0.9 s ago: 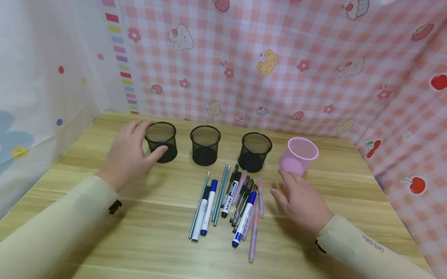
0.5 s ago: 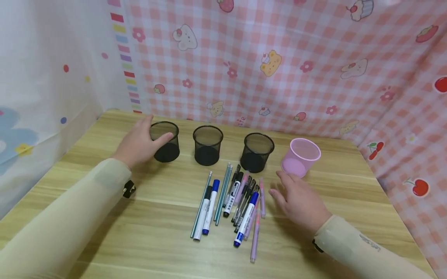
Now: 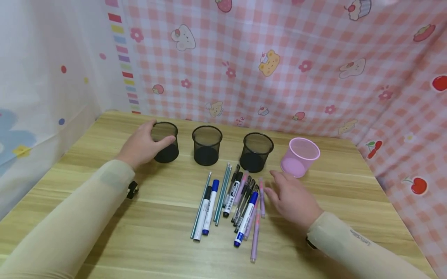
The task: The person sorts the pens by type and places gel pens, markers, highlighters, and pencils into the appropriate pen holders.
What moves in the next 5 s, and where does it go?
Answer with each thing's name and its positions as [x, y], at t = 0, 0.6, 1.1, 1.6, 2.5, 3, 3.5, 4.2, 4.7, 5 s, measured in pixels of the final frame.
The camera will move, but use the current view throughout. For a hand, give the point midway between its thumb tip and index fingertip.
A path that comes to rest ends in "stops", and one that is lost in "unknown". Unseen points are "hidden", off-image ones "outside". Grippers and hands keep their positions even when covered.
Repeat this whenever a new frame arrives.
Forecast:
pink highlighter: [262, 198] [262, 198] [262, 199] [266, 198] [269, 196] [268, 192] [266, 187] [263, 177] [260, 169] [259, 167]
right hand: [265, 177] [257, 177] [256, 184] [261, 183] [263, 179] [263, 173] [264, 168] [265, 161] [266, 154] [265, 153]

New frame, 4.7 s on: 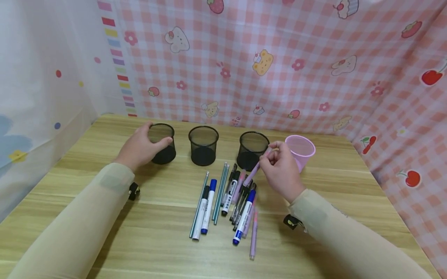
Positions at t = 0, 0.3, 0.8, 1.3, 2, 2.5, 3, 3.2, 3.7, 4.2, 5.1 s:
pink highlighter: [256, 167] [255, 166] [255, 165] [252, 159] [223, 138] [202, 123] [188, 122] [187, 123] [181, 127] [177, 132] [172, 136]
right hand: [262, 152] [261, 151] [263, 149] [260, 146] [236, 130] [215, 119] [197, 117] [195, 118] [190, 121] [188, 124] [183, 128]

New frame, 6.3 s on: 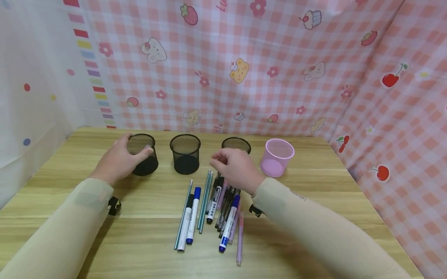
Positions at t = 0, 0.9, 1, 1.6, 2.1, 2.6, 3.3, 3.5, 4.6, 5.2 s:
pink highlighter: [240, 239] [240, 239] [240, 239] [240, 239] [235, 239] [243, 235] [247, 226] [247, 225] [234, 194] [217, 168]
right hand: [209, 160] [228, 176] [228, 177] [238, 196] [239, 218] [241, 218] [243, 206] [244, 204] [237, 176] [224, 154]

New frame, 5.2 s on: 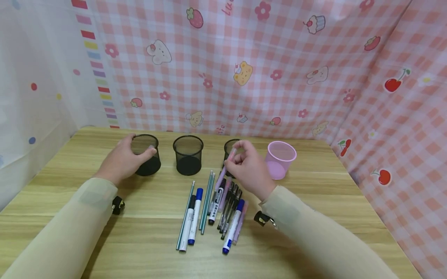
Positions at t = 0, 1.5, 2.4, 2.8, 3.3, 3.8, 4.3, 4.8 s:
pink highlighter: [224, 170] [186, 135] [172, 134] [170, 136] [168, 138] [166, 139] [163, 140] [147, 146]
right hand: [226, 155] [195, 127] [181, 129] [179, 129] [176, 131] [174, 133] [171, 136] [171, 137]

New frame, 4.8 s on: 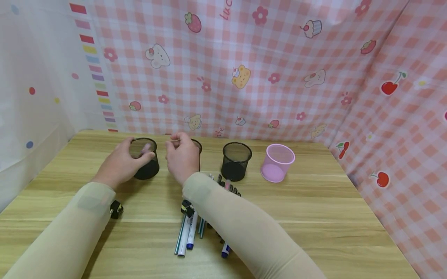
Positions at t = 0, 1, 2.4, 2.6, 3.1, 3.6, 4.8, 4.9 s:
pink highlighter: [236, 232] [236, 232] [236, 232] [236, 232] [237, 227] [238, 226] [248, 226] [248, 226]
right hand: [169, 140] [184, 137] [233, 175] [239, 187] [239, 208] [240, 210] [245, 209] [245, 209]

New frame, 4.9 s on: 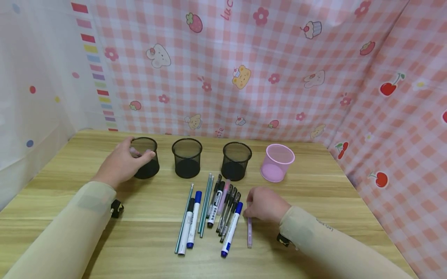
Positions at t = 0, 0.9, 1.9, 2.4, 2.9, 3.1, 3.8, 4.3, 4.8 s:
pink highlighter: [249, 224] [252, 212] [248, 193] [242, 183] [234, 177] [230, 173] [213, 157] [198, 147] [183, 140]
right hand: [245, 208] [247, 192] [246, 175] [242, 167] [238, 161] [235, 157] [221, 144] [210, 136] [196, 131]

